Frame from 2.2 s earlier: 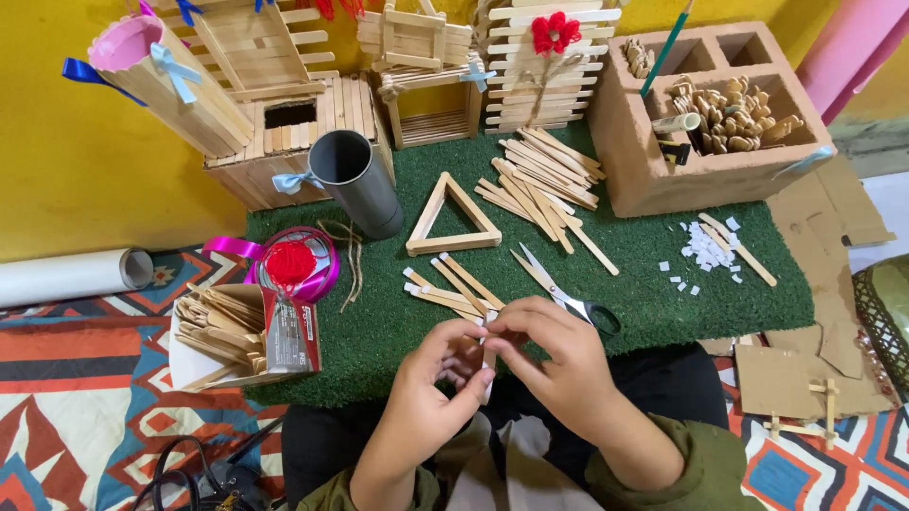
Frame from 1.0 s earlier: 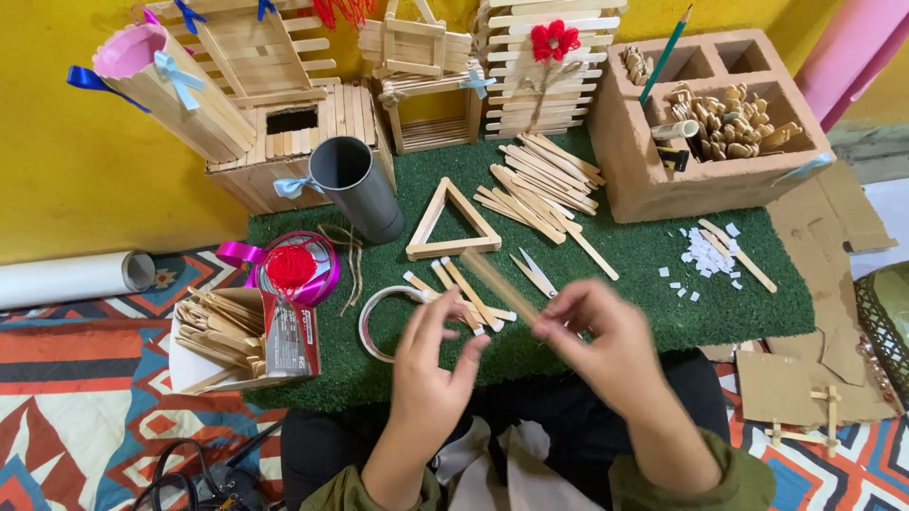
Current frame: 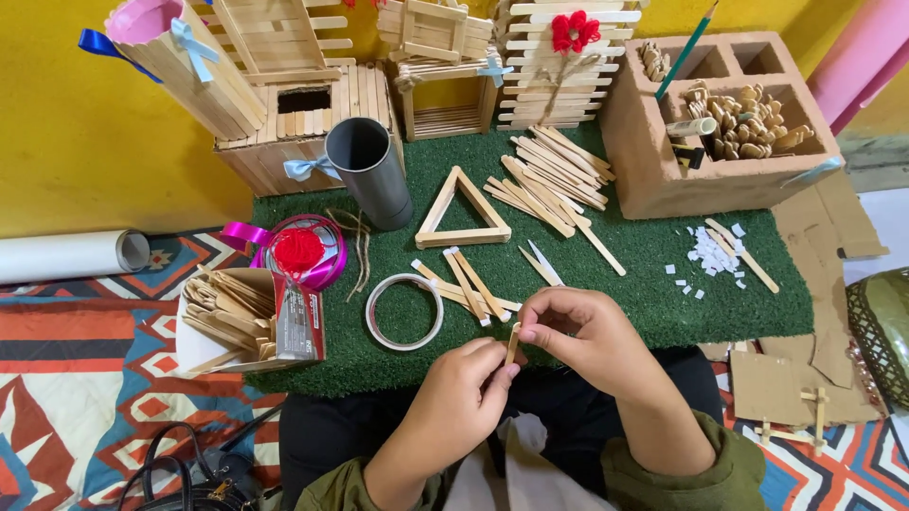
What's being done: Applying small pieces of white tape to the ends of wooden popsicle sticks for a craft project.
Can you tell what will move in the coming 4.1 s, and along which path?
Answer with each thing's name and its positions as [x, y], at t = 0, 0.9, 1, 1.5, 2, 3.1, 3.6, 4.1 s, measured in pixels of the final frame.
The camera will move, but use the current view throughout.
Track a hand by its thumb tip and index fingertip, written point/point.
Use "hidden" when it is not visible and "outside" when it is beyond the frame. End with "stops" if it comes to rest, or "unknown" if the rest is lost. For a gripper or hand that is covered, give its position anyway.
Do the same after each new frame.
roll of white tape: [403, 312] [403, 312] [403, 312] [403, 312] [403, 307] [447, 333] [453, 344] [471, 348]
black-handled scissors: [551, 277] [551, 277] [551, 277] [551, 277] [551, 277] [581, 311] [540, 332] [516, 350]
wooden popsicle stick: [513, 348] [519, 410] [529, 434] [509, 375] [518, 285] stops
left hand: [512, 373]/[515, 372] [524, 409]/[529, 420] [529, 432]/[539, 440] [518, 378]/[528, 376] [445, 328]/[440, 286] [449, 352]/[442, 307] [457, 359]/[461, 316] [470, 381]/[482, 335]
right hand: [523, 336]/[525, 333] [534, 375]/[527, 359] [552, 394]/[546, 382] [528, 348]/[509, 312] [539, 326]/[539, 315] [605, 352]/[600, 313] [580, 383]/[548, 334] [548, 400]/[534, 353]

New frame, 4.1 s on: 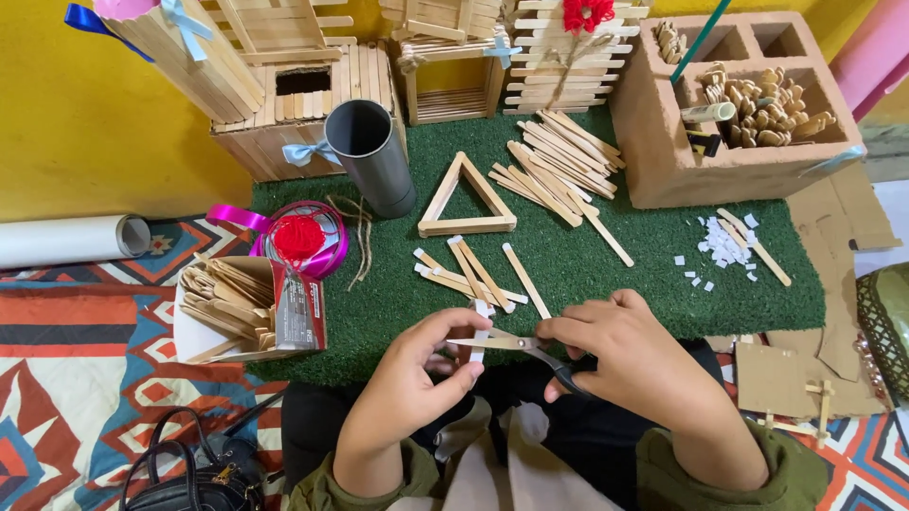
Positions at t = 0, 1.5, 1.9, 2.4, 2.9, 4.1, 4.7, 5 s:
roll of white tape: [477, 341] [482, 343] [492, 349] [448, 320] [442, 298] [500, 324] [493, 317] [495, 314]
black-handled scissors: [528, 345] [596, 283] stops
wooden popsicle stick: [527, 281] [527, 281] [527, 281] [527, 281] [529, 277] [465, 305] [465, 294] [470, 312]
left hand: [476, 374]/[488, 327] [475, 375]/[488, 328] [483, 381]/[499, 338] [451, 343]/[441, 285] [471, 331]/[472, 300] [497, 341]/[501, 334] [499, 337]/[498, 336] [501, 341]/[507, 331]
right hand: [554, 393]/[541, 345] [623, 315]/[616, 274] [499, 341]/[501, 343] [556, 311]/[562, 283] [553, 329]/[576, 295] [523, 347]/[522, 337] [515, 350]/[521, 341] [521, 342]/[526, 336]

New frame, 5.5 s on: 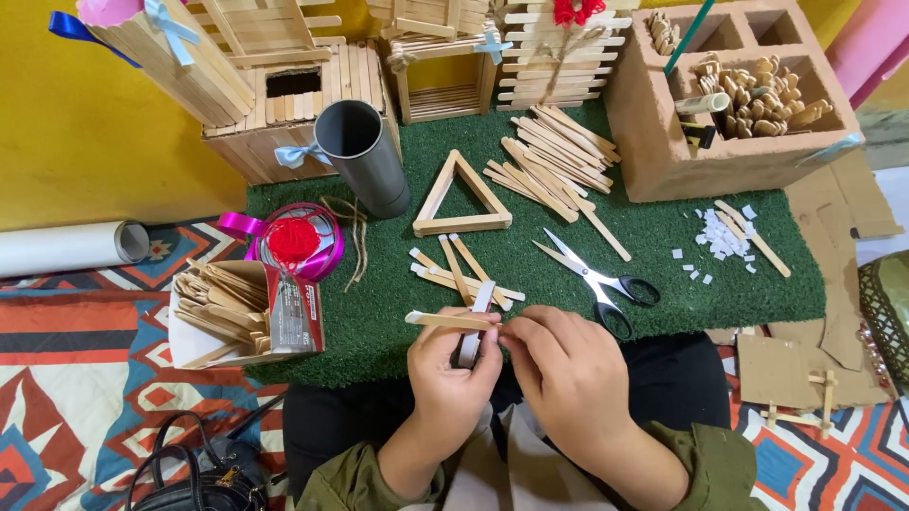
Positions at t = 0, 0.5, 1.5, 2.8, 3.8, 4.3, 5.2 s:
roll of white tape: [476, 321] [478, 318] [493, 315] [380, 289] [406, 286] [425, 318] [473, 347]
black-handled scissors: [592, 277] [592, 277] [592, 277] [592, 277] [599, 278] [604, 286] [516, 346]
wooden popsicle stick: [453, 321] [448, 309] [471, 312] [477, 280] [465, 280] stops
left hand: [494, 339]/[496, 318] [496, 335]/[496, 316] [500, 344]/[509, 329] [411, 310]/[420, 298] [415, 306]/[397, 265] [422, 318]/[420, 288] [469, 370]/[484, 341]
right hand: [506, 341]/[512, 326] [520, 347]/[509, 331] [513, 340]/[503, 334] [538, 301]/[534, 296] [609, 310]/[622, 285] [638, 323]/[626, 288] [558, 393]/[530, 341]

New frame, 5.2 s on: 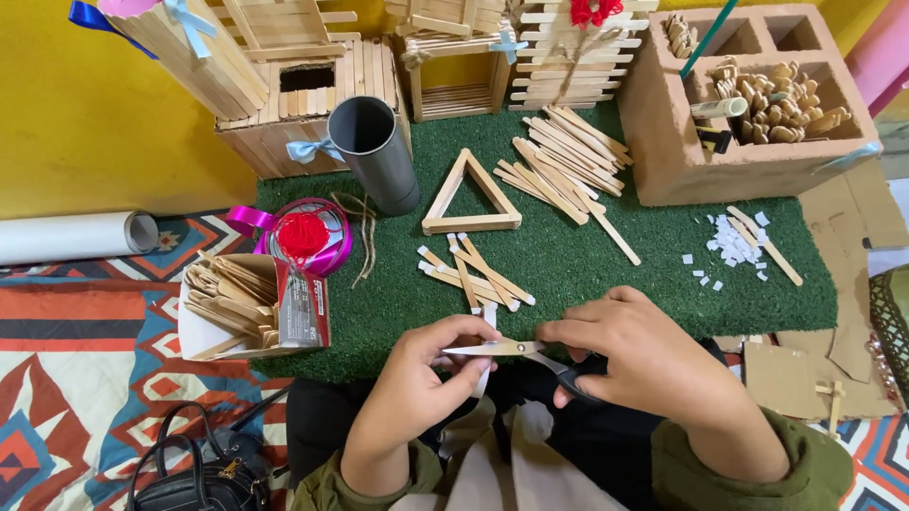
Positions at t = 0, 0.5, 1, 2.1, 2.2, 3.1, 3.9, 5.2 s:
roll of white tape: [484, 349] [488, 352] [472, 330] [466, 324] [438, 309] [427, 313] stops
black-handled scissors: [528, 349] [539, 341] [580, 284] stops
wooden popsicle stick: [614, 234] [614, 234] [614, 234] [614, 234] [615, 232] [511, 349] [518, 329] [522, 332]
left hand: [480, 372]/[495, 343] [484, 373]/[490, 351] [469, 352]/[474, 318] [481, 361]/[441, 278] [454, 333]/[424, 264] [514, 345]/[514, 349] [513, 353]/[521, 338] [520, 348]/[524, 343]
right hand: [567, 397]/[540, 344] [592, 371]/[553, 317] [600, 335]/[598, 288] [617, 259]/[634, 239] [629, 259]/[641, 240] [539, 313]/[537, 314] [530, 319]/[525, 323] [527, 325]/[533, 328]

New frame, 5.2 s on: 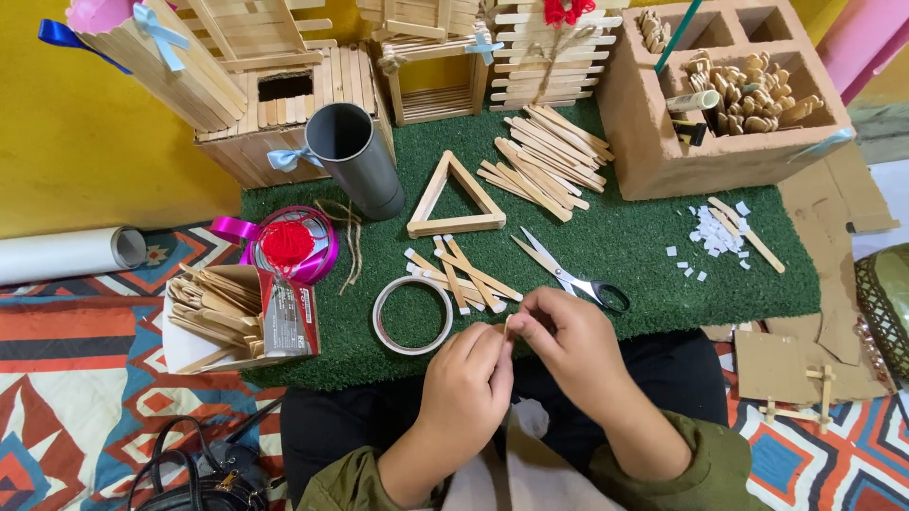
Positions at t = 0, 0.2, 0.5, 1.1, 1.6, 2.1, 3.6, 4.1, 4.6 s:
roll of white tape: [412, 315] [412, 315] [412, 315] [412, 315] [407, 312] [418, 290] [468, 342] [464, 344] [507, 384]
black-handled scissors: [565, 278] [565, 278] [565, 278] [565, 278] [564, 280] [596, 292] [523, 346] [591, 280] [585, 279]
wooden popsicle stick: [507, 331] [520, 390] [529, 440] [507, 297] [522, 282] stops
left hand: [507, 347]/[510, 341] [525, 388]/[533, 391] [537, 431]/[545, 443] [496, 329]/[466, 276] [443, 335]/[448, 291] [429, 320]/[409, 263] [469, 369]/[484, 344] [462, 373]/[470, 320] [498, 399]/[516, 332]
right hand: [514, 323]/[521, 326] [526, 345]/[502, 322] [553, 390]/[544, 387] [528, 334]/[525, 322] [569, 300]/[574, 282] [634, 329]/[622, 291] [576, 375]/[542, 344] [614, 320]/[614, 291] [518, 343]/[519, 333]

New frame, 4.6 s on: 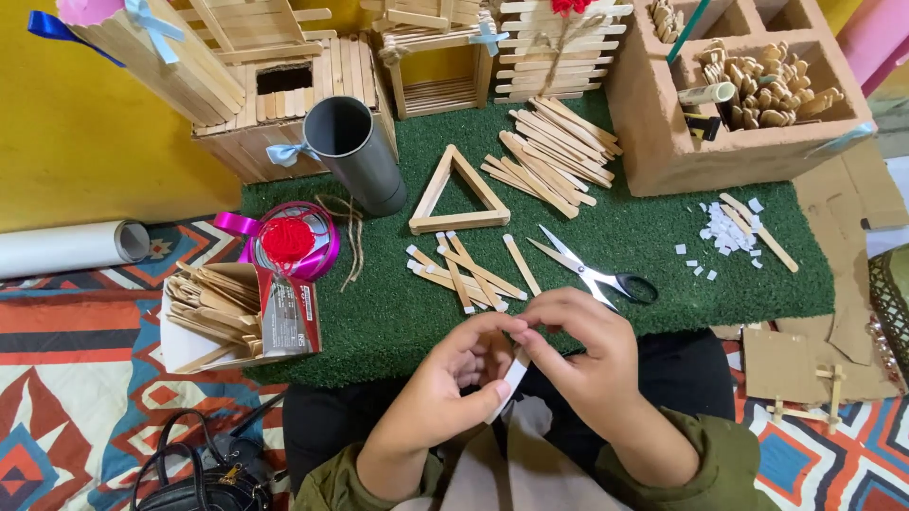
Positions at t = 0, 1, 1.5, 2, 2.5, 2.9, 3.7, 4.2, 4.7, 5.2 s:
roll of white tape: [510, 380] [408, 307] stops
wooden popsicle stick: [523, 267] [528, 279] [504, 278] [486, 292] [483, 294] [481, 294] [480, 296] stops
left hand: [500, 395]/[519, 328] [438, 336]/[391, 265] [515, 337]/[514, 305] [510, 316]/[505, 324] [510, 323]/[502, 323] [508, 323]/[500, 322] [506, 322]/[497, 320] [507, 323]/[498, 322] [508, 322]/[499, 320] [512, 324]/[510, 322]
right hand: [521, 339]/[521, 329] [547, 324]/[554, 292] [537, 340]/[550, 315] [530, 327]/[527, 334] [530, 335]/[531, 331] [528, 333]/[530, 328] [534, 334]/[528, 327] [537, 336]/[530, 326] [531, 333]/[529, 324] [533, 325]/[548, 319]

